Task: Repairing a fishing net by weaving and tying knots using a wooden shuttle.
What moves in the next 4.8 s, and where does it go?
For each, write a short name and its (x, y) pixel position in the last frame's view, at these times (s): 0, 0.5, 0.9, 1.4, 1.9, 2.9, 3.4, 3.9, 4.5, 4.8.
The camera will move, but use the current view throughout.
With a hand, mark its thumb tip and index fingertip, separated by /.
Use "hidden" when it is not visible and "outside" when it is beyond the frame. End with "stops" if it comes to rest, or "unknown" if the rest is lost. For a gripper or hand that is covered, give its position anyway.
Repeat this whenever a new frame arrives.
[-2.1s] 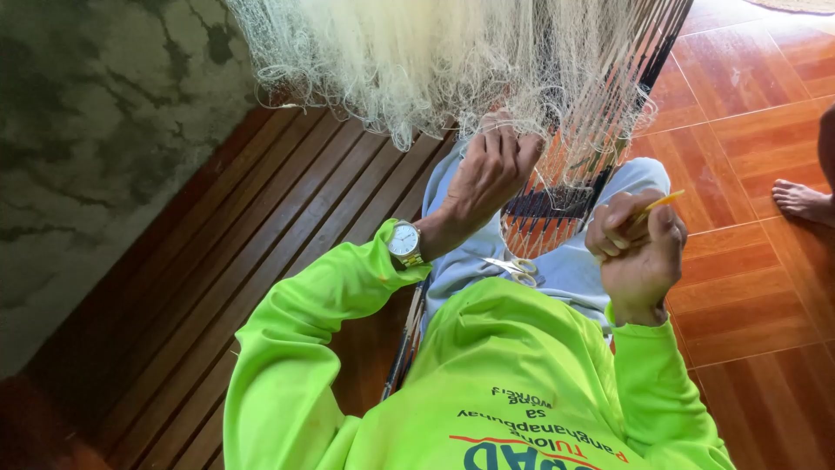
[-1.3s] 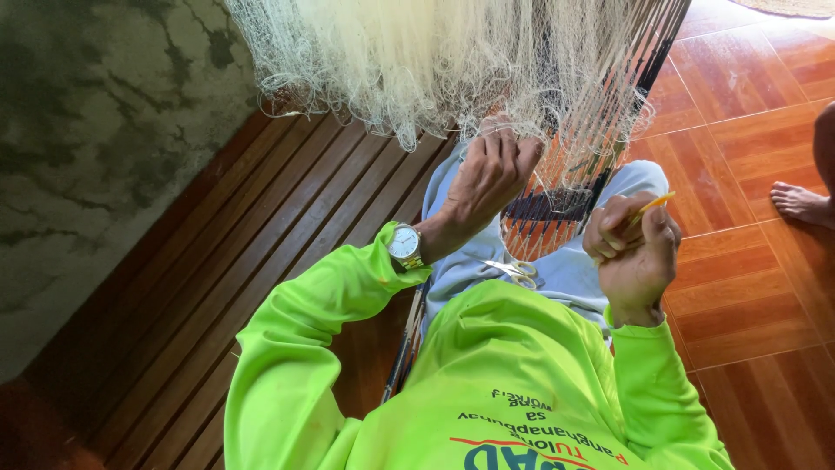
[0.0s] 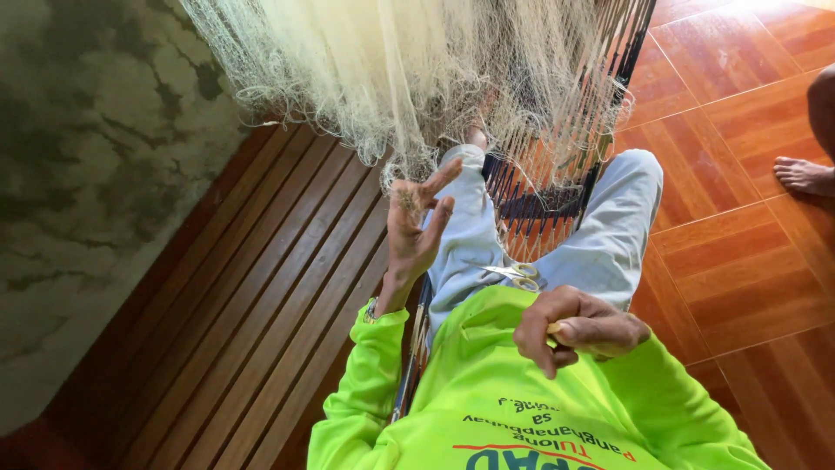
yellow wooden netting shuttle: (556, 332) (577, 354) (627, 334) (500, 226) (475, 211) (483, 209) (513, 226) (551, 232) (520, 206) (510, 257)
left hand: (450, 196)/(435, 201) (441, 206)/(419, 204) (427, 202)/(416, 207) (422, 199)/(426, 212) (430, 199)/(435, 212) (450, 202)/(437, 215) (453, 200)/(440, 213) (440, 219)/(427, 212) (447, 230)/(427, 214) (446, 226)/(428, 211)
right hand: (560, 331)/(545, 371) (589, 357)/(575, 403) (636, 338)/(609, 354) (514, 233)/(506, 230) (494, 215)/(478, 213) (504, 208)/(489, 209) (491, 223)/(471, 203) (551, 234)/(516, 209) (528, 214)/(505, 196) (510, 266)/(499, 275)

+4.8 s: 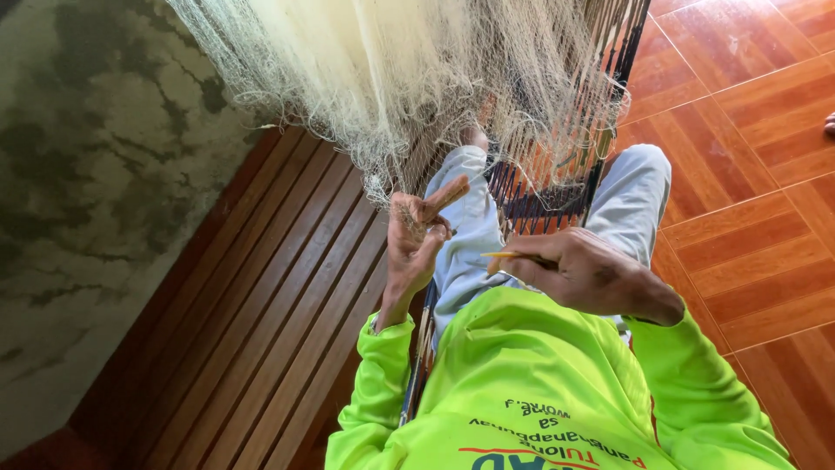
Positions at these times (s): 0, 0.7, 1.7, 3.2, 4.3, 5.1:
yellow wooden netting shuttle: (511, 256) (567, 226) (602, 162) (671, 223) (476, 202) (461, 226)
left hand: (448, 227)/(429, 213) (453, 222)/(433, 211) (432, 220)/(421, 215) (471, 221)/(430, 210) (438, 206)/(429, 213) (443, 212)/(435, 214)
right hand: (512, 264)/(501, 274) (538, 233)/(515, 230) (574, 174)/(574, 143) (654, 261)/(636, 286) (502, 204)/(484, 196) (461, 230)/(452, 213)

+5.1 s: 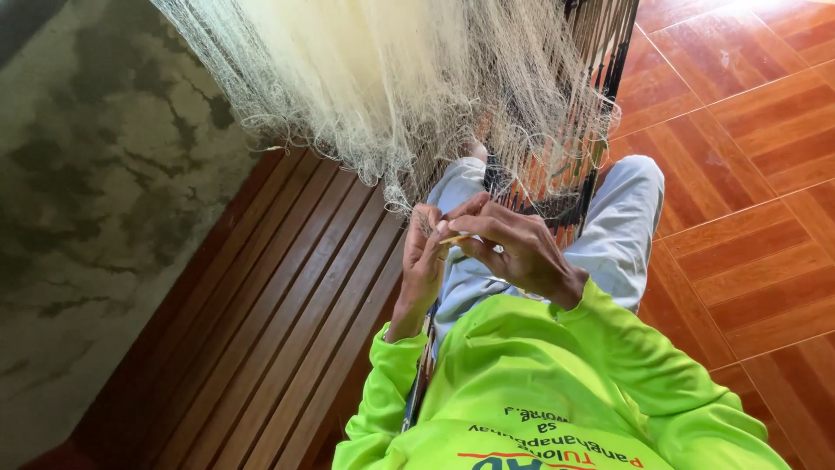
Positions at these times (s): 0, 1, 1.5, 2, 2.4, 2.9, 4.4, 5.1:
yellow wooden netting shuttle: (458, 238) (497, 282) (468, 346) (533, 214) (496, 217) (454, 218) (442, 361) (450, 325)
white fishing net: (394, 84) (395, 98) (398, 96) (391, 95) (390, 100) (395, 99) (393, 91) (392, 90)
left hand: (441, 224)/(433, 227) (421, 222)/(423, 219) (425, 223)/(424, 223) (411, 227)/(420, 227) (412, 231)/(421, 232) (422, 234)/(428, 231) (434, 238)/(427, 232) (444, 239)/(422, 231)
right hand: (458, 242)/(448, 225) (509, 273)/(496, 268) (475, 353)/(467, 341) (548, 227)/(528, 193) (518, 224)/(496, 205) (489, 208)/(469, 208) (437, 364)/(426, 352) (458, 341)/(436, 338)

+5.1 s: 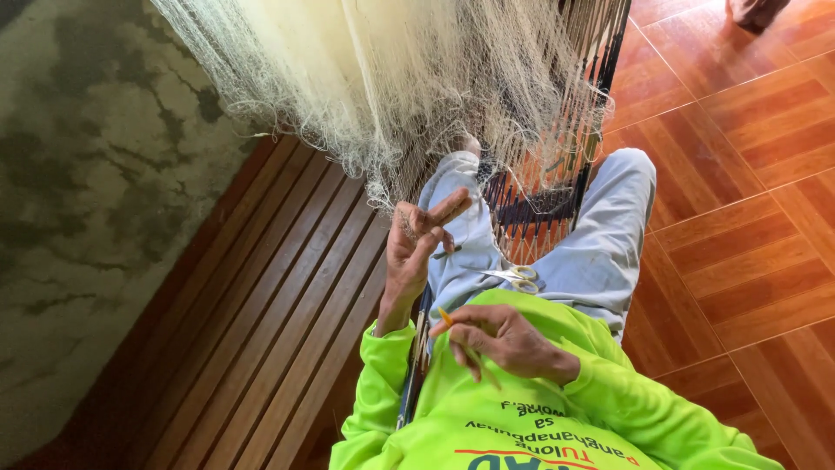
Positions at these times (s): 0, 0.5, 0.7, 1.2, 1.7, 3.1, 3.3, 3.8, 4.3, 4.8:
yellow wooden netting shuttle: (447, 320) (466, 216) (460, 219) (472, 279) (473, 301) (454, 247) (474, 265) (595, 289) (516, 263) (508, 306)
left hand: (441, 233)/(419, 226) (445, 227)/(420, 226) (440, 228)/(420, 228) (434, 224)/(415, 227) (450, 227)/(422, 222) (459, 230)/(433, 226) (440, 222)/(433, 224) (427, 217)/(429, 221) (429, 218)/(432, 220) (422, 217)/(425, 220)
right hand: (456, 336)/(433, 333) (485, 226)/(473, 213) (484, 223)/(472, 215) (487, 286)/(468, 276) (485, 308)/(470, 300) (459, 253)/(446, 231) (469, 262)/(450, 249) (610, 290)/(592, 273) (509, 274)/(482, 255) (491, 307)/(473, 294)

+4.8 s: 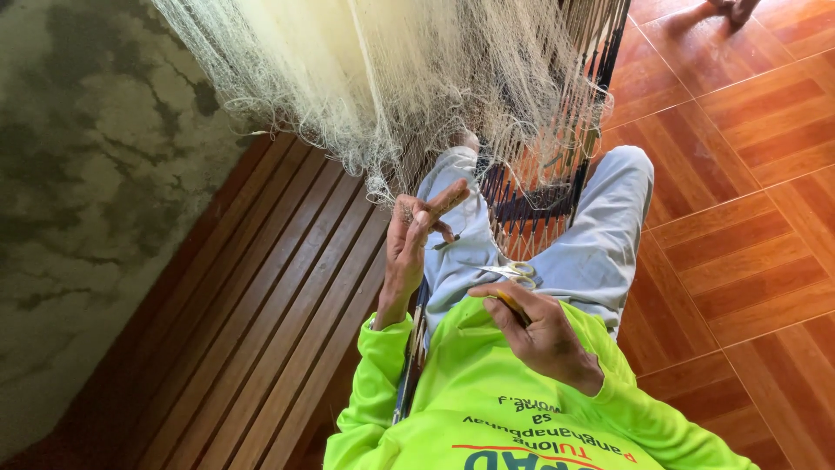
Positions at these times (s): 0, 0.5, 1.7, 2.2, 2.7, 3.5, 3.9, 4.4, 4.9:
yellow wooden netting shuttle: (506, 302) (521, 313) (521, 287) (569, 257) (468, 274) (464, 241) (469, 237) (455, 244) (429, 256)
left hand: (420, 211)/(423, 214) (426, 214)/(426, 217) (408, 215)/(417, 220) (405, 215)/(411, 219) (408, 218)/(414, 217) (410, 223)/(415, 225) (413, 226)/(416, 226) (418, 226)/(423, 227) (404, 232)/(436, 234)
right hand: (488, 303)/(471, 290) (494, 318)/(479, 305) (500, 287)/(482, 276) (550, 248)/(547, 220) (493, 276)/(481, 278) (488, 251)/(469, 236) (492, 246)/(474, 233) (482, 247)/(464, 239) (444, 254)/(434, 245)

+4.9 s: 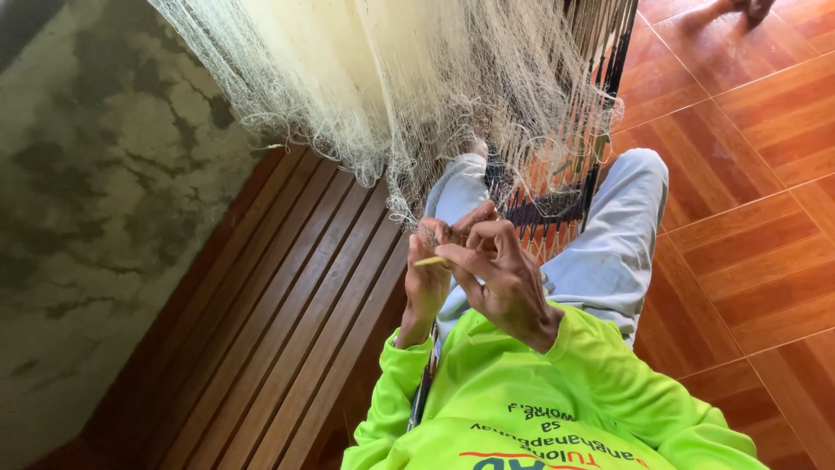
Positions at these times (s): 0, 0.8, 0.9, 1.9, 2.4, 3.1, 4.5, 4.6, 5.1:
yellow wooden netting shuttle: (434, 261) (482, 245) (485, 242) (501, 361) (555, 373) hidden (454, 232) (464, 239) (538, 226)
left hand: (410, 237)/(441, 239) (419, 233)/(437, 232) (423, 231)/(437, 231) (451, 247)/(421, 231) (438, 233)/(423, 232) (427, 228)/(427, 232) (429, 225)/(428, 235) (431, 224)/(428, 233) (428, 239)/(421, 238)
right hand: (450, 258)/(439, 250) (515, 283)/(491, 261) (532, 289)/(505, 265) (501, 377)/(493, 402) (567, 378)/(541, 414) (524, 222)/(506, 197) (470, 238)/(453, 219) (459, 247)/(448, 214) (567, 222)/(545, 213)

